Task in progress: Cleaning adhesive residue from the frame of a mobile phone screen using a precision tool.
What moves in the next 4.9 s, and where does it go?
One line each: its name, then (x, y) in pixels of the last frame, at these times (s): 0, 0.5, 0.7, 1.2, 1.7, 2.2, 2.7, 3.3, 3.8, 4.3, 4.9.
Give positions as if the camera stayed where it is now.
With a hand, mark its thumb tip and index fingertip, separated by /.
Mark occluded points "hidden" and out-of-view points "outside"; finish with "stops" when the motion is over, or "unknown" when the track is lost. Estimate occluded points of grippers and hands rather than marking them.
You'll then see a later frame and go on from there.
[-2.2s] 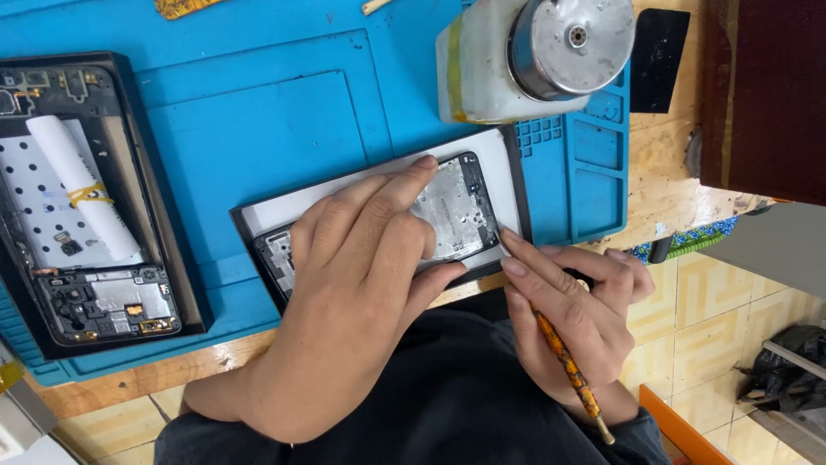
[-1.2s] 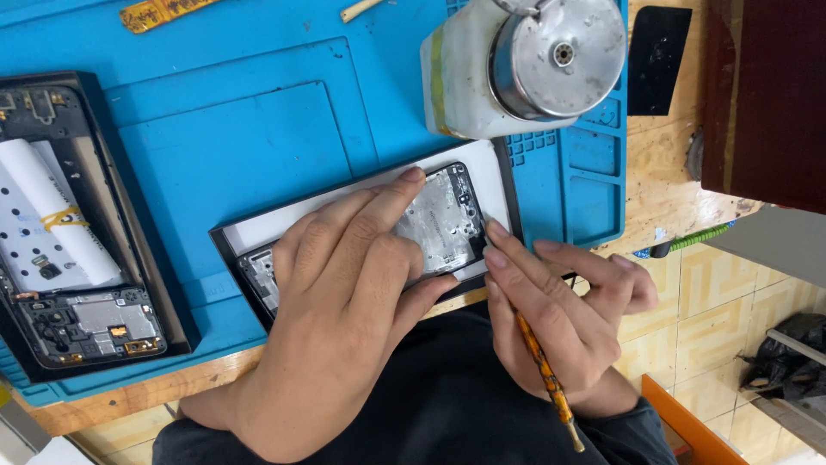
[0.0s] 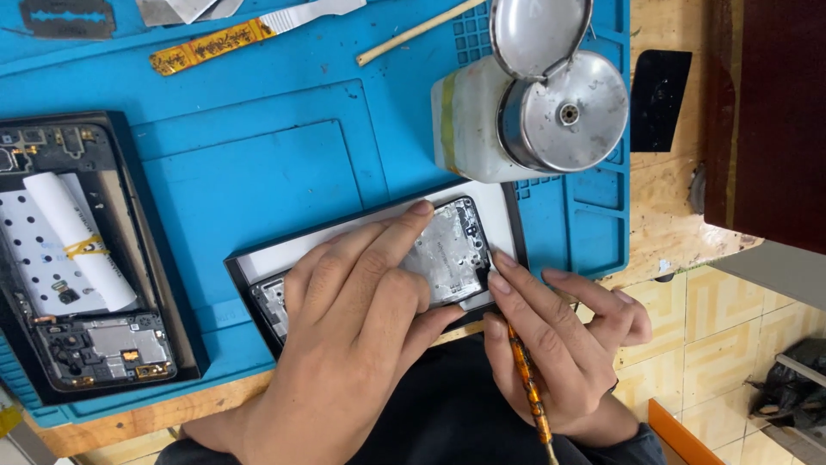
precision knife with orange-taped handle: (523, 364) (530, 371) (532, 372) (527, 369) (531, 367) (534, 366) (530, 365) (528, 365) (518, 367) (514, 364) (520, 343)
left hand: (459, 298)/(412, 315) (460, 323)/(416, 333) (456, 325)/(412, 335) (453, 322)/(410, 336) (453, 324)/(409, 334) (453, 322)/(409, 333) (452, 321)/(408, 331) (450, 319)/(403, 335) (451, 322)/(403, 337) (444, 316)/(402, 331) (447, 302)/(401, 322)
right hand: (492, 308)/(493, 285) (504, 319)/(493, 285) (499, 304)/(491, 279) (498, 302)/(488, 278) (493, 303)/(486, 281) (493, 304)/(488, 277) (490, 304)/(486, 281) (489, 302)/(487, 280) (487, 296)/(483, 268) (488, 289)/(478, 259) (488, 272)/(477, 248)

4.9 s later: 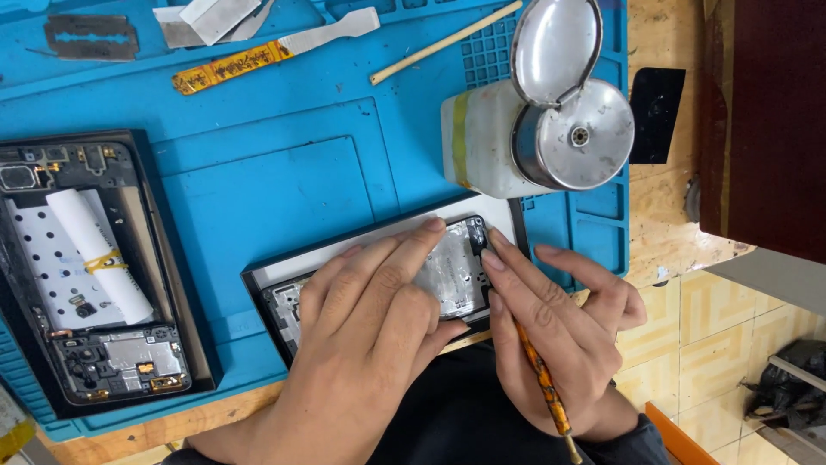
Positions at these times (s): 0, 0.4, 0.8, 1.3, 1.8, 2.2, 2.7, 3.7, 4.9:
precision knife with orange-taped handle: (532, 353) (547, 343) (606, 346) (569, 362) (550, 352) (540, 353) (531, 359) (531, 372) (540, 351)
left hand: (462, 313)/(419, 333) (461, 317)/(417, 336) (467, 323)/(422, 344) (471, 330)/(427, 345) (460, 330)/(420, 343) (457, 331)/(417, 343) (455, 332)/(418, 339) (451, 332)/(411, 345) (460, 324)/(418, 344)
right hand: (499, 284)/(489, 261) (504, 281)/(494, 257) (542, 304)/(525, 278) (513, 303)/(506, 283) (515, 297)/(502, 278) (502, 297)/(491, 283) (493, 285)/(485, 274) (498, 297)/(489, 284) (497, 283)/(492, 264)

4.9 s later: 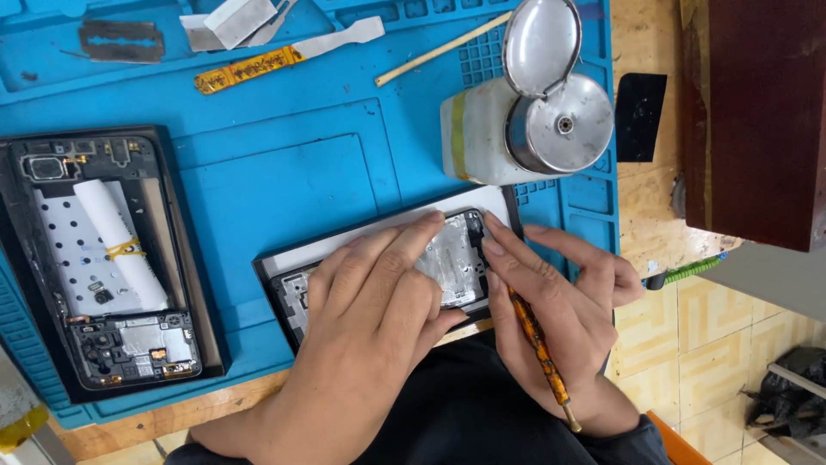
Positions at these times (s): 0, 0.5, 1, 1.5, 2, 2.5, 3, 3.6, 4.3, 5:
precision knife with orange-taped handle: (532, 327) (534, 320) (534, 319) (625, 351) (713, 443) outside (632, 433) (551, 324) (549, 307) (579, 300)
phone screen frame with silver plate: (383, 276) (383, 274) (386, 272) (402, 278) (427, 323) (419, 319) (415, 341) (393, 284) stops
left hand: (457, 304)/(418, 322) (459, 301)/(421, 318) (461, 301)/(422, 317) (493, 324)/(478, 253) (568, 299)/(571, 282) (578, 308)/(553, 300) (448, 368)/(427, 379) (474, 330)/(431, 280) (458, 296)/(429, 253) (463, 298)/(431, 258)
right hand: (491, 265)/(486, 248) (495, 260)/(489, 245) (494, 261)/(490, 254) (584, 310)/(571, 278) (679, 393)/(649, 362) (677, 444)/(663, 426) (568, 377)/(571, 373) (495, 266)/(489, 253) (497, 262)/(491, 251) (509, 258)/(496, 250)

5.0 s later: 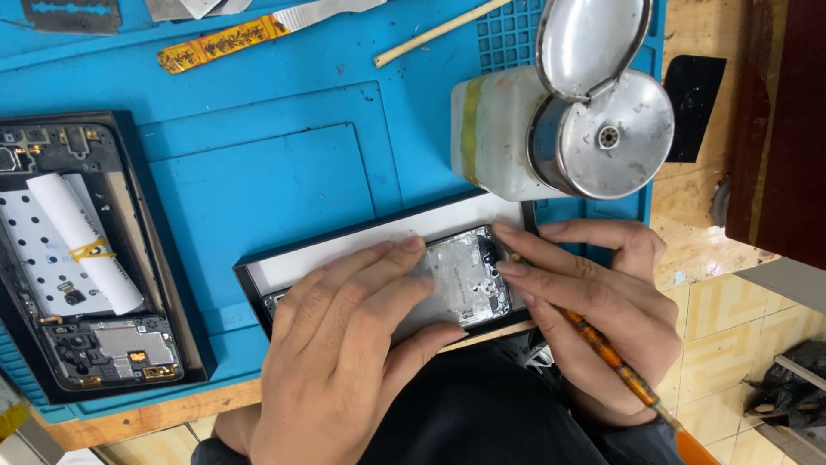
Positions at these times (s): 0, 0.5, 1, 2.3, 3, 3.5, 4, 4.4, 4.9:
precision knife with orange-taped handle: (596, 341) (691, 396) outside outside outside outside outside (519, 464) (526, 457)
phone screen frame with silver plate: (391, 294) (396, 336) (405, 387) (382, 378) (377, 313) (373, 306) stops
left hand: (462, 325)/(427, 280) (508, 315)/(495, 286) outside outside (428, 340)/(439, 340) (427, 335)/(438, 337) (421, 345)/(437, 340) (423, 345)/(438, 336) (420, 356)/(433, 337)
right hand: (518, 283)/(503, 273) (640, 351)/(636, 309) outside outside (497, 436)/(500, 413) (498, 436)/(496, 411) (487, 431)/(487, 413) (493, 408)/(493, 398) (495, 402)/(495, 391)

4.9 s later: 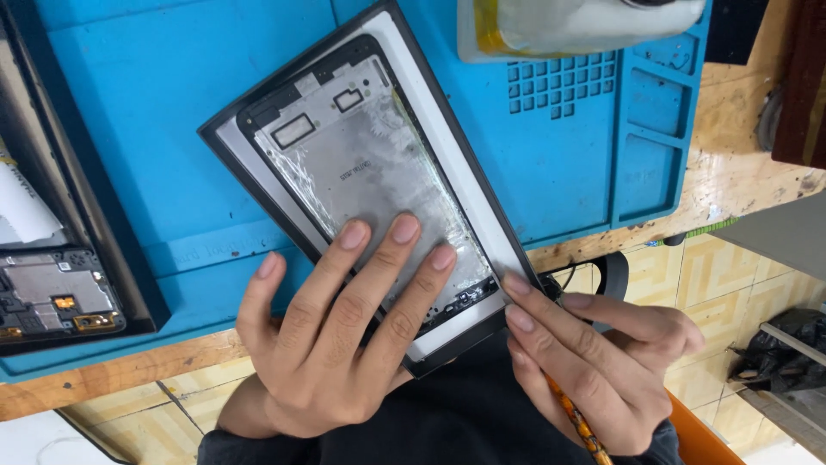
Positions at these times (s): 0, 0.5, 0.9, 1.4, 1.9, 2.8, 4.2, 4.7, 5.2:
precision knife with orange-taped handle: (556, 387) (563, 387) (563, 396) (563, 386) (582, 402) (591, 423) (591, 446) stops
phone screen frame with silver plate: (369, 191) (370, 191) (365, 202) (361, 205) (373, 213) (365, 237) (358, 278) (355, 278) (365, 270)
left hand: (428, 268)/(444, 244) (422, 268)/(448, 246) (424, 313)/(447, 255) (416, 330)/(446, 258) (428, 360)/(447, 261) (458, 387)/(444, 274) (480, 442)/(443, 298) (477, 449)/(443, 298) (476, 431)/(448, 298)
right hand: (517, 327)/(517, 315) (512, 318)/(513, 296) (521, 326)/(514, 313) (508, 311)/(499, 293) (529, 341)/(523, 326) (534, 356)/(516, 330) (537, 378)/(517, 350) (527, 372)/(512, 346) (527, 367)/(514, 348)

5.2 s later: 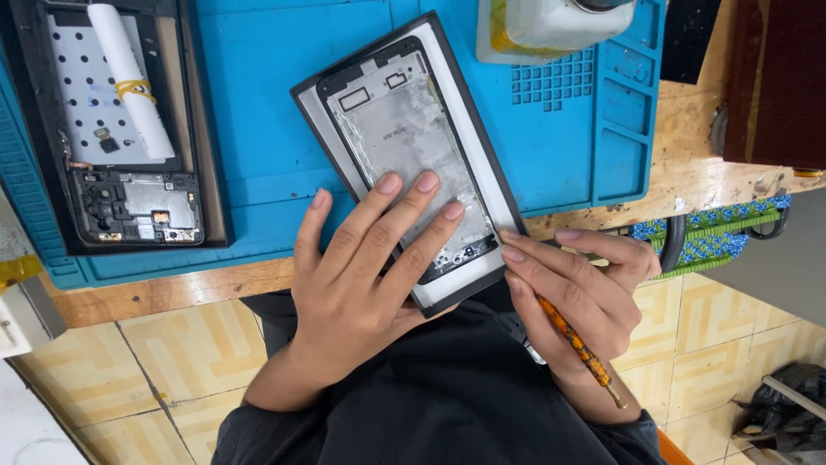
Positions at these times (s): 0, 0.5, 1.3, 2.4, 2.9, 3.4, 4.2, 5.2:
precision knife with orange-taped handle: (560, 323) (561, 316) (564, 316) (559, 318) (548, 322) (547, 329) (551, 326) (555, 284)
phone screen frame with silver plate: (407, 158) (405, 155) (407, 155) (407, 156) (404, 155) (404, 155) (411, 153) (410, 128)
left hand: (476, 302)/(458, 206) (476, 304)/(454, 203) (479, 304)/(457, 202) (479, 302)/(458, 203) (476, 297)/(456, 201) (479, 294)/(457, 200) (485, 296)/(462, 199) (449, 240)/(457, 177)
right hand: (515, 270)/(507, 257) (516, 268)/(505, 251) (517, 265)/(509, 253) (516, 270)/(506, 253) (506, 268)/(499, 254) (505, 266)/(500, 259) (507, 265)/(502, 257) (515, 243)/(507, 229)

